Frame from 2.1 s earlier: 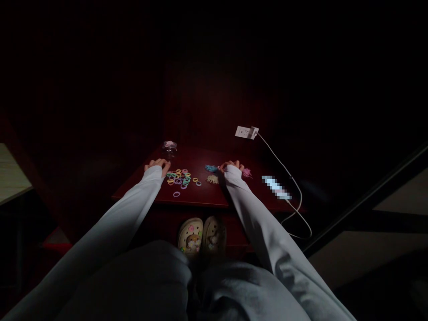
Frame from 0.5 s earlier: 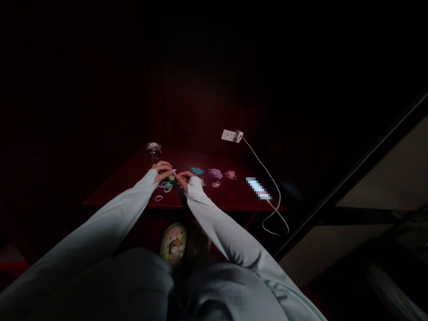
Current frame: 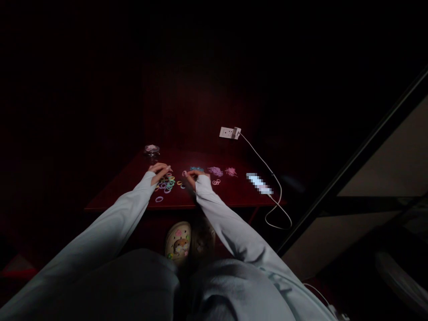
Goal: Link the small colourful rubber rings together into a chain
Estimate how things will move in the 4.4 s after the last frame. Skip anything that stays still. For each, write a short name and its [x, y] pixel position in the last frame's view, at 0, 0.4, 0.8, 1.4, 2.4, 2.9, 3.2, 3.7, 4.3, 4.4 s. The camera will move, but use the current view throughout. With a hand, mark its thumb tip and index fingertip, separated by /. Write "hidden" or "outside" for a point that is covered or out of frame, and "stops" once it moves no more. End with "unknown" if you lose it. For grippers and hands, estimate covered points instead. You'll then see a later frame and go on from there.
pink rubber ring: [185, 173] [219, 181] stops
bunch of purple rubber rings: hidden hidden hidden hidden hidden hidden [163, 187] [164, 189] [181, 180] [206, 177]
left hand: [168, 166]/[169, 172] [154, 160]/[161, 169] [158, 163]/[162, 173] [158, 170]/[159, 174] stops
right hand: [185, 171]/[187, 176] [218, 177]/[220, 180] [186, 183]/[188, 182] [178, 186]/[180, 185] [169, 189]/[170, 186] [166, 189]/[163, 185] [166, 189]/[161, 186] [166, 189]/[164, 187] [183, 181]/[184, 181] [206, 176]/[207, 177]

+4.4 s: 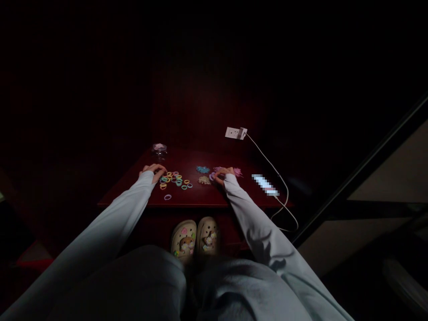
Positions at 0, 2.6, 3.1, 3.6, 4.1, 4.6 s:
bunch of purple rubber rings: [213, 177] [239, 182] stops
left hand: [164, 170]/[166, 172] [148, 153]/[162, 166] [151, 156]/[162, 169] [166, 169]/[162, 171] [165, 175]/[163, 176] [166, 182]/[165, 180]

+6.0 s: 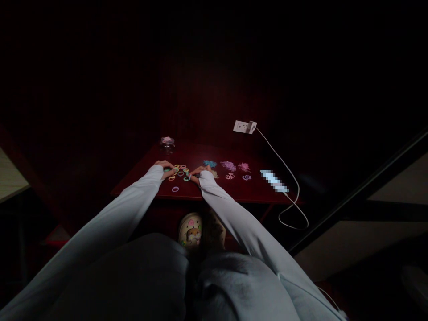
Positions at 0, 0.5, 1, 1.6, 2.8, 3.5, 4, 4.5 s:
bunch of green rubber rings: hidden [187, 177] [187, 177] [184, 175] [198, 186] [212, 185] stops
left hand: [176, 169]/[174, 171] [187, 171]/[186, 171] [185, 177]/[188, 175] [171, 161]/[178, 162] [174, 164]/[178, 168] stops
right hand: [186, 175]/[187, 176] [189, 174]/[189, 173] [196, 169]/[192, 165] [184, 178]/[187, 175] [195, 186]/[199, 187] [214, 184]/[212, 181] [205, 186]/[207, 183] [208, 179]/[208, 178]

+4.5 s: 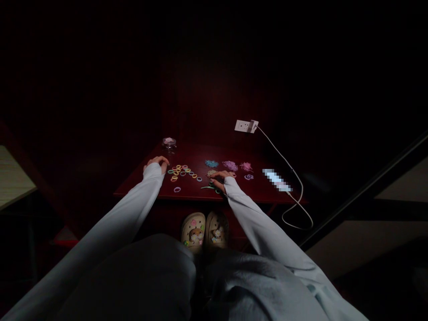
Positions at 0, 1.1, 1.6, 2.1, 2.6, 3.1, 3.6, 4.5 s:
blue rubber ring: [199, 179] hidden [197, 167] [213, 178] [230, 190] hidden hidden hidden
green rubber ring: hidden hidden hidden hidden hidden hidden [186, 168] [186, 177]
right hand: [210, 179]/[210, 178] [193, 173]/[193, 174] [196, 168]/[199, 171] unknown

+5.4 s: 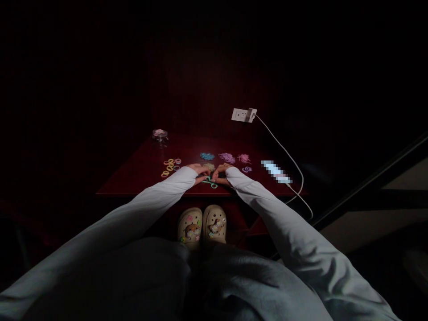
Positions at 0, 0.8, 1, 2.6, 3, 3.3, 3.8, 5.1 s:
blue rubber ring: [178, 161] [178, 161] [178, 161] [182, 164] [181, 161] [205, 157] [228, 181] hidden
left hand: [206, 178]/[208, 177] [167, 162]/[172, 159] [169, 163]/[172, 162] [163, 162]/[167, 160] [165, 162]/[169, 161] [165, 162]/[169, 161] [167, 164]/[168, 162] [159, 163]/[167, 162]
right hand: [207, 181]/[215, 181] [186, 161]/[183, 159] [181, 161]/[178, 158] [185, 161]/[184, 161] [181, 161]/[180, 162] [202, 153]/[207, 157] [225, 177]/[229, 179] [177, 176]/[176, 177]

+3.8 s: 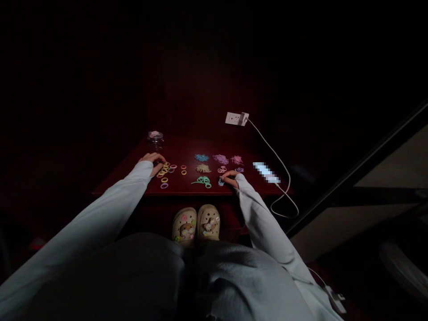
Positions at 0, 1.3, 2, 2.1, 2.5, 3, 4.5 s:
bunch of yellow rubber rings: [165, 169] [165, 169] [164, 165] [164, 164] [165, 164] [169, 164] [207, 165]
left hand: [162, 165]/[163, 163] [155, 163]/[162, 162] [157, 164]/[162, 163] [157, 164]/[162, 163] [161, 162]/[166, 159] [171, 181]/[170, 157] [170, 166]/[172, 166]
right hand: [218, 177]/[222, 180] [172, 176]/[171, 177] [165, 168]/[168, 169] [163, 169]/[166, 170] [162, 172]/[167, 171] [171, 168]/[172, 167] [205, 164]/[209, 166]

